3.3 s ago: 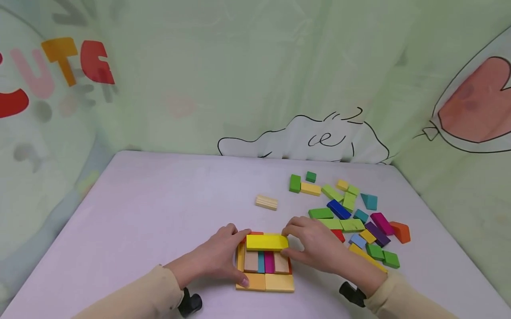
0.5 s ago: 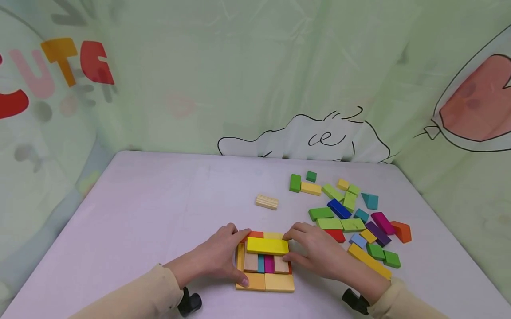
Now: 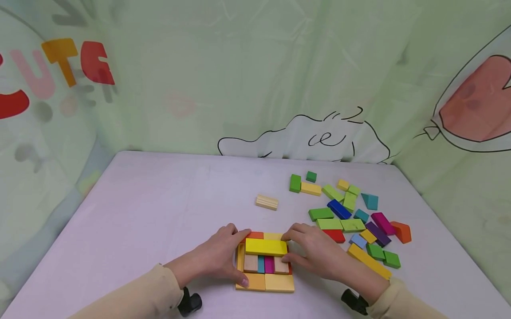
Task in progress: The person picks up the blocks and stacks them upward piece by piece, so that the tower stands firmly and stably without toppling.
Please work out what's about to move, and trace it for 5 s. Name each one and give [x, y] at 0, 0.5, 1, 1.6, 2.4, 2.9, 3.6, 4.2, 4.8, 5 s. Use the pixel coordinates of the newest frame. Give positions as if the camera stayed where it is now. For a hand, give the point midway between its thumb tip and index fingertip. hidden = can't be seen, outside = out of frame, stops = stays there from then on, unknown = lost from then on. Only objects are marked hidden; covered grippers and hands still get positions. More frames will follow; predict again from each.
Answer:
right hand: [293, 252] [300, 252] [300, 256] [299, 265] [297, 260] [303, 255] [292, 253] [290, 250] [292, 259] [292, 258]

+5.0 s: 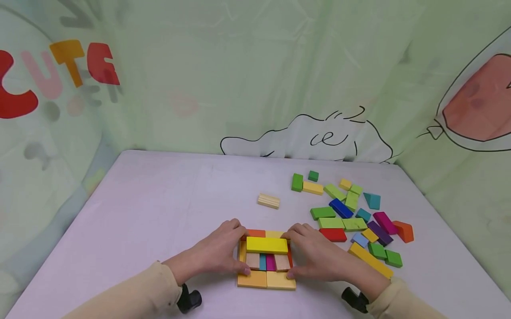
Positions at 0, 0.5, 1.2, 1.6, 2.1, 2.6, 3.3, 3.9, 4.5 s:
long orange-yellow block: [370, 261] [370, 261] [370, 261] [370, 261] [370, 261] [370, 261] [366, 259] [347, 274] [326, 264]
right hand: [294, 256] [294, 255] [295, 256] [294, 255] [294, 256] [301, 249] [380, 267] [370, 279] [352, 271]

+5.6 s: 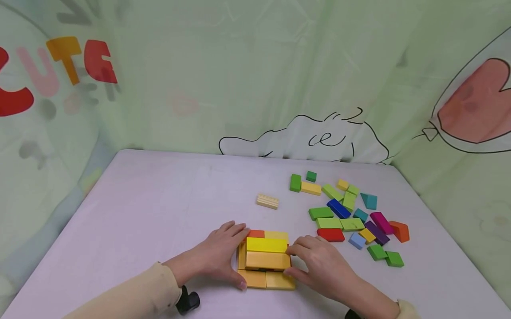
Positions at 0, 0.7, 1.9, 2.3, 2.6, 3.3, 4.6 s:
striped natural wood block: [267, 201] [267, 201] [267, 201] [267, 200] [268, 202] [268, 204] [264, 249]
right hand: [297, 264] [281, 256] [279, 236] [281, 200] [285, 202] [284, 203] [278, 250]

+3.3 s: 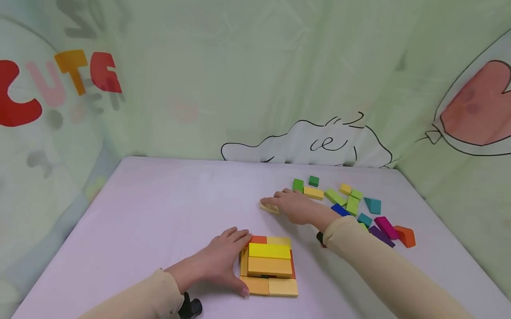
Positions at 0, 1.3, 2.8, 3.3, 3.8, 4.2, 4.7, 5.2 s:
striped natural wood block: [270, 208] [266, 254] stops
short pale yellow block: [314, 192] [314, 192] [310, 202] [302, 209] [295, 218] [283, 253] [280, 255] [279, 255]
right hand: [286, 208] [280, 255] [318, 203] [314, 212] [310, 222] [298, 254] [294, 257] [294, 257]

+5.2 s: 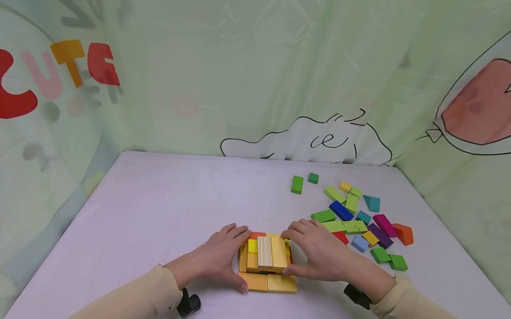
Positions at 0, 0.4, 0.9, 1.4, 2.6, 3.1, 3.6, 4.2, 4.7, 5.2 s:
green rectangular block: [297, 184] [297, 184] [297, 184] [297, 186] [281, 224] [273, 242] stops
red rectangular block: [341, 237] [341, 237] [341, 237] [341, 237] hidden hidden hidden hidden [332, 241] [328, 254]
right hand: [293, 254] [292, 253] [310, 204] [309, 191] [301, 227] [292, 244] [292, 244] [298, 234] [348, 237] [346, 259]

